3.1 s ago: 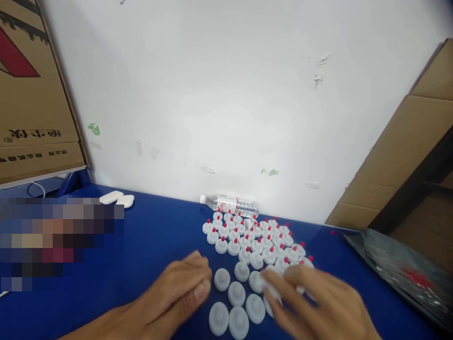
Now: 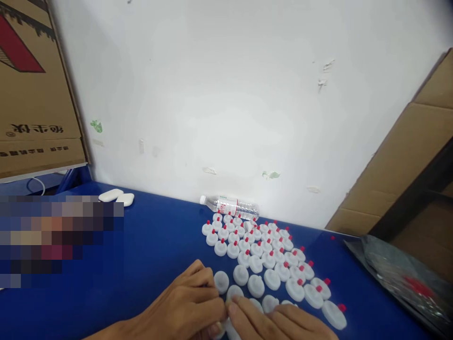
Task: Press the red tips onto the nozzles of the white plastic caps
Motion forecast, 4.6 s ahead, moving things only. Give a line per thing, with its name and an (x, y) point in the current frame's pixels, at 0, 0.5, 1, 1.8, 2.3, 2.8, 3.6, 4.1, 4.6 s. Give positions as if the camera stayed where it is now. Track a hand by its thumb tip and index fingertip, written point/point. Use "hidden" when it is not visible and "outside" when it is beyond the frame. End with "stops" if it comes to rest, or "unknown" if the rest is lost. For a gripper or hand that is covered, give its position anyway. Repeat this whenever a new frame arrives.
white plastic cap: hidden (277, 282) (294, 321) stops
white plastic cap: (295, 289) (295, 289) (295, 289) (282, 268) (237, 335) (270, 283) (303, 287) (293, 298) (293, 296)
small red tip: (300, 281) (300, 281) (300, 281) (290, 269) hidden hidden hidden hidden hidden

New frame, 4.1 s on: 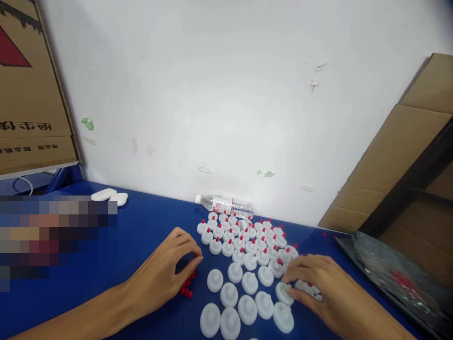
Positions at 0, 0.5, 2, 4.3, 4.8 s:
white plastic cap: hidden (304, 289) (261, 279) (300, 290) (300, 290)
white plastic cap: (323, 310) (323, 310) hidden (231, 323) (257, 298)
left hand: (201, 256)/(202, 263) (197, 259)/(198, 269) (201, 273)/(192, 301) outside/(223, 316) unknown
right hand: (285, 283)/(283, 281) (305, 289)/(303, 289) (278, 287)/(263, 262) unknown

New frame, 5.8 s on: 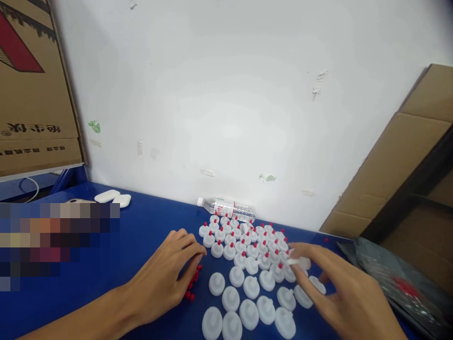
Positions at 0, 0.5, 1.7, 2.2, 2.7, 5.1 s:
white plastic cap: (299, 263) (314, 311) (305, 324) stops
white plastic cap: (316, 285) hidden (304, 247) (230, 329) (271, 284) (321, 293)
white plastic cap: (300, 272) (300, 272) (300, 272) (300, 272) (300, 272) (252, 290)
left hand: (198, 256)/(207, 260) (200, 253)/(202, 262) (198, 252)/(200, 265) (214, 330)/(221, 320) (193, 293)/(198, 316) (210, 301)/(215, 316)
right hand: (295, 265)/(292, 256) (307, 302)/(314, 311) (303, 254)/(300, 239) unknown

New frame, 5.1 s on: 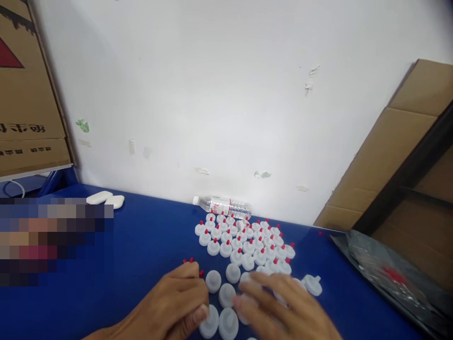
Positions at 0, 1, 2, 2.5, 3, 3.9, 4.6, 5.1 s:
white plastic cap: (247, 286) (298, 261) (300, 268) stops
white plastic cap: (285, 268) (285, 268) (252, 296) (227, 319) (231, 322) (285, 265) stops
white plastic cap: (272, 268) (272, 268) (272, 268) (272, 268) (272, 268) (272, 268) (280, 258) (228, 329)
small red tip: hidden (275, 260) (275, 260) (275, 260) (275, 260) (275, 260) (246, 292) (215, 326)
left hand: (205, 299)/(210, 313) (198, 258)/(201, 264) (198, 259)/(203, 270) (216, 336)/(212, 334) (216, 324)/outside (197, 254)/(205, 258) (199, 257)/(203, 266) (217, 321)/(221, 319)
right hand: (261, 299)/(243, 283) (289, 257)/(285, 256) (249, 309)/(248, 281) unknown

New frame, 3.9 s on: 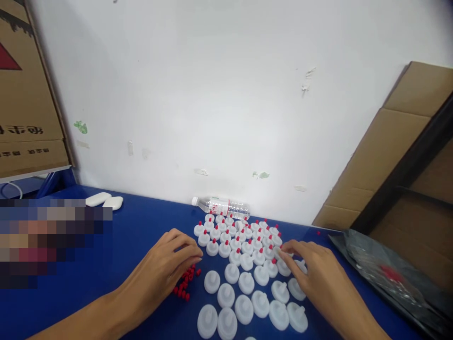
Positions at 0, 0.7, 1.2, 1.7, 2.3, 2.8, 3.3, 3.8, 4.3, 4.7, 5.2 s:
white plastic cap: (270, 268) (279, 258) (227, 329) (247, 307) (272, 269) hidden hidden hidden hidden hidden hidden
white plastic cap: hidden hidden hidden hidden hidden hidden hidden (227, 267) (209, 303) (239, 243) (235, 253)
small red tip: (274, 261) (245, 292) (213, 327) hidden hidden hidden hidden hidden hidden hidden hidden
left hand: (196, 254)/(204, 258) (198, 258)/(202, 267) (216, 322)/(220, 319) (210, 311)/(199, 339) (195, 261)/(201, 272) (195, 259)/(208, 260) (199, 264)/(204, 270) (195, 263)/(203, 261) (196, 292)/(198, 306) (182, 248)/(179, 265) (189, 243)/(194, 250)
right hand: (281, 255)/(280, 256) (272, 265)/(272, 252) unknown

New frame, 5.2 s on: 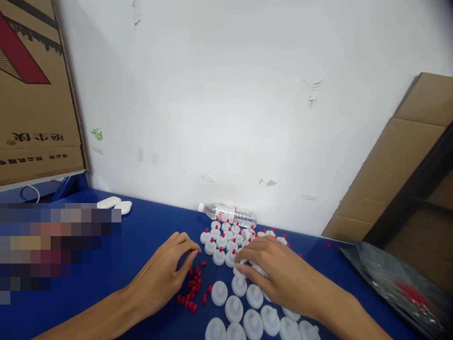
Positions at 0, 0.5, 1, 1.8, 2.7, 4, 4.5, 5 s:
left hand: (197, 250)/(201, 258) (197, 250)/(198, 257) (200, 251)/(199, 261) (201, 262)/(198, 275) (192, 237)/(176, 259) (182, 220)/(211, 222) stops
right hand: (242, 266)/(238, 270) (257, 262)/(244, 270) (252, 258)/(240, 262) (231, 270)/(226, 272) (245, 262)/(229, 267) outside/(190, 324) outside/(189, 328) outside/(192, 331)

